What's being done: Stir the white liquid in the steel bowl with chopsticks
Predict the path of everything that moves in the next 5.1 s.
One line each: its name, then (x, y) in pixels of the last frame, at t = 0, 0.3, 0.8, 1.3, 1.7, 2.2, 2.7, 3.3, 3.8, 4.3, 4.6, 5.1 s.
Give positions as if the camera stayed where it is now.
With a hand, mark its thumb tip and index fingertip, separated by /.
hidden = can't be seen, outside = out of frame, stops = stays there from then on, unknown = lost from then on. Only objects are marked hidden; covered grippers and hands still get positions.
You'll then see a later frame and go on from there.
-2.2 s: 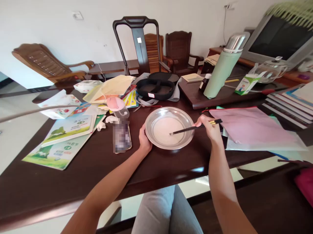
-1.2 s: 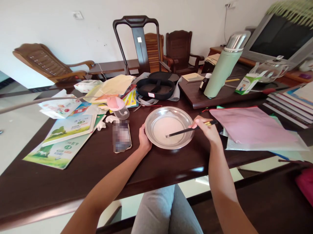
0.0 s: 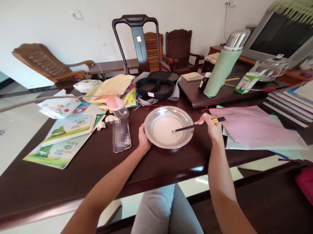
pair of black chopsticks with gold bands: (198, 125) (189, 123) (195, 123) (196, 123) (194, 123) (197, 123) (197, 125) (190, 128) (188, 127) (186, 127) (196, 125) (193, 126)
left hand: (144, 120)/(147, 126) (143, 120)/(147, 126) (143, 121)/(146, 126) (144, 120)/(147, 126) (144, 121)/(146, 126) (144, 121)/(147, 125) (144, 121)/(147, 125) (144, 121)/(147, 125) (144, 122)/(146, 126) (144, 121)/(147, 124) (145, 121)/(147, 125) (146, 121)/(145, 116)
right hand: (202, 114)/(198, 125) (193, 117)/(190, 124) (198, 114)/(194, 123) (199, 114)/(196, 124) (197, 115)/(194, 123) (200, 114)/(196, 124) (201, 114)/(196, 125) (192, 120)/(190, 128) (191, 120)/(189, 128) (189, 121)/(187, 128) (199, 114)/(196, 125) (195, 116)/(193, 126)

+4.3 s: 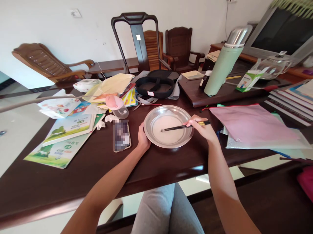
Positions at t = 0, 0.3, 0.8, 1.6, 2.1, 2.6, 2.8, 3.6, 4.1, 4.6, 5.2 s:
pair of black chopsticks with gold bands: (186, 126) (196, 124) (193, 126) (196, 122) (196, 124) (194, 125) (187, 123) (186, 126) (185, 125) (188, 123) (198, 122)
left hand: (144, 121)/(147, 124) (144, 120)/(147, 125) (146, 120)/(145, 116) stops
right hand: (189, 121)/(187, 127) (199, 113)/(196, 124) (195, 115)/(193, 125) (199, 113)/(196, 123) (199, 113)/(196, 124) (197, 115)/(194, 125) (191, 118)/(188, 124) (189, 119)/(188, 127) (189, 120)/(186, 125) (190, 118)/(188, 124) (201, 112)/(197, 122)

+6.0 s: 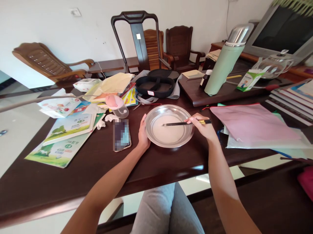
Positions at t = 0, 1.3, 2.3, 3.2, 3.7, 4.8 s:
pair of black chopsticks with gold bands: (187, 123) (188, 126) (187, 125) (186, 125) (186, 124) (197, 123)
right hand: (190, 118)/(187, 124) (190, 120)/(189, 126) (189, 119)/(187, 125) (189, 119)/(187, 126) (190, 119)/(187, 125) (201, 112)/(196, 123)

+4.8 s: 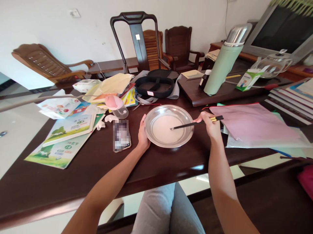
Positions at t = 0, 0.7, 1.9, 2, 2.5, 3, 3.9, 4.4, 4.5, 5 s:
pair of black chopsticks with gold bands: (197, 123) (187, 123) (193, 125) (185, 124) (185, 124) (186, 122) (186, 126) (186, 124) (189, 122) (192, 121)
right hand: (200, 112)/(196, 123) (190, 118)/(187, 124) (196, 115)/(193, 125) (189, 119)/(187, 125) (188, 119)/(186, 125) (189, 118)/(187, 124) (189, 119)/(188, 127) (190, 119)/(187, 125) (192, 116)/(189, 122) (194, 114)/(192, 122)

